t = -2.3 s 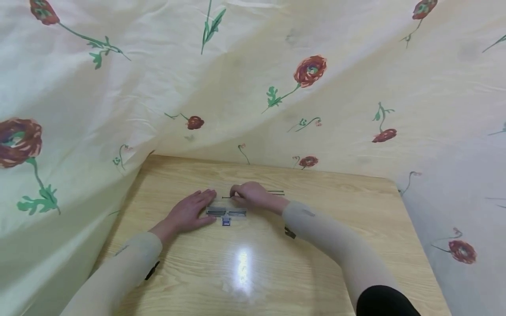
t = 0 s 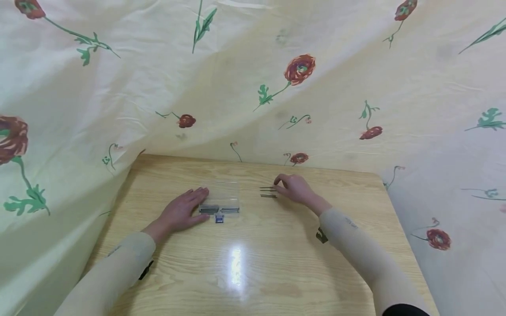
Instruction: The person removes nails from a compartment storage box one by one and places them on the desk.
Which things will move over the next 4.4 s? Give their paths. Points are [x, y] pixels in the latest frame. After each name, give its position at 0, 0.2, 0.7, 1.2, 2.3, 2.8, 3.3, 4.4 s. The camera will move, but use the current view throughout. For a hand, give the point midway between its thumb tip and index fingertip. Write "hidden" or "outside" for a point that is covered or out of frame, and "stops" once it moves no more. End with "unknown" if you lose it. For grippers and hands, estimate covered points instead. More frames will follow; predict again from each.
right hand: [283, 186] [284, 185] [276, 188] [248, 194] [224, 201] [221, 203] [225, 204] [221, 204]

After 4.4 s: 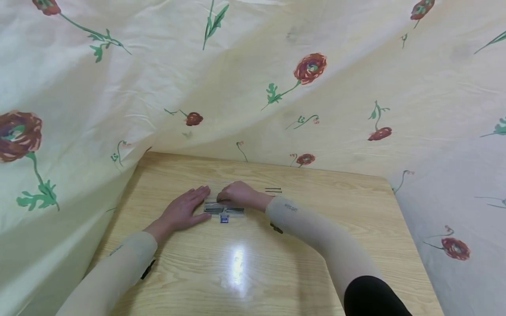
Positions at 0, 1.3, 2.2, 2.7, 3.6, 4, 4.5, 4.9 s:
dark metal nail: hidden hidden [218, 204] [217, 204] [268, 190] [274, 196] stops
right hand: [227, 203] [225, 204] [228, 203] [228, 203] [280, 192] [286, 197] stops

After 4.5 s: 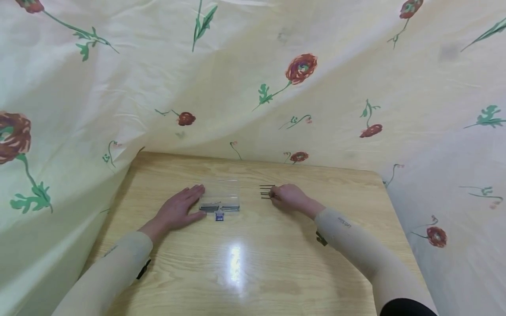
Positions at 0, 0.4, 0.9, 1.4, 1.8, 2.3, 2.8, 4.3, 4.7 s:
right hand: [280, 197] [279, 199] [247, 196] [231, 202] [227, 203] [223, 203] [218, 204] [225, 202] [224, 198]

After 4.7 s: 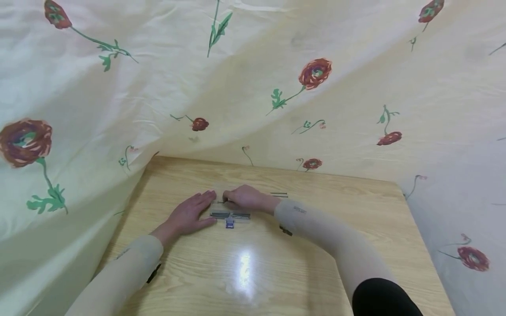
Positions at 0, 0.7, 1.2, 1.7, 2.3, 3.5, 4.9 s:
dark metal nail: [223, 202] [267, 194] [280, 209] [281, 211] [280, 210] hidden hidden
right hand: [233, 202] [276, 196] [291, 211] [291, 213] [288, 210] [231, 215] [226, 219]

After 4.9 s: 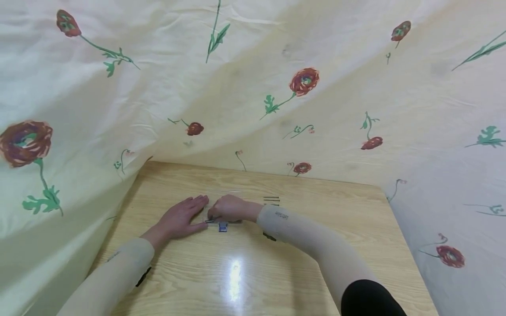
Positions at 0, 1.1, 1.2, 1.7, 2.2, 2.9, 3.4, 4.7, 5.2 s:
dark metal nail: [213, 219] [213, 207] [217, 203] [260, 202] [273, 214] [271, 213] hidden hidden hidden
right hand: [220, 221] [220, 209] [225, 205] [266, 205] [282, 216] [279, 215] [261, 210] [220, 218] [220, 218]

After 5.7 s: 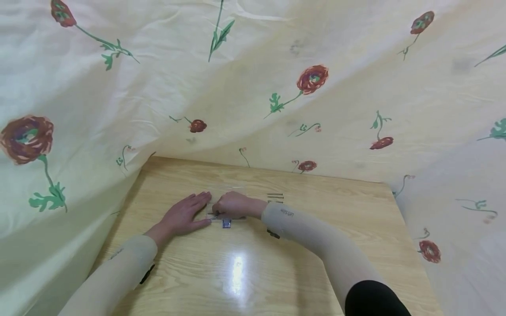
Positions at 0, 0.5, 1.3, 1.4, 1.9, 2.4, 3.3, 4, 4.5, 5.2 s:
dark metal nail: [214, 214] [215, 214] [248, 201] [256, 201] [274, 216] [275, 217] [275, 215] hidden hidden hidden
right hand: [225, 217] [224, 216] [257, 204] [266, 205] [284, 218] [284, 219] [287, 217] [252, 209] [230, 212] [225, 217]

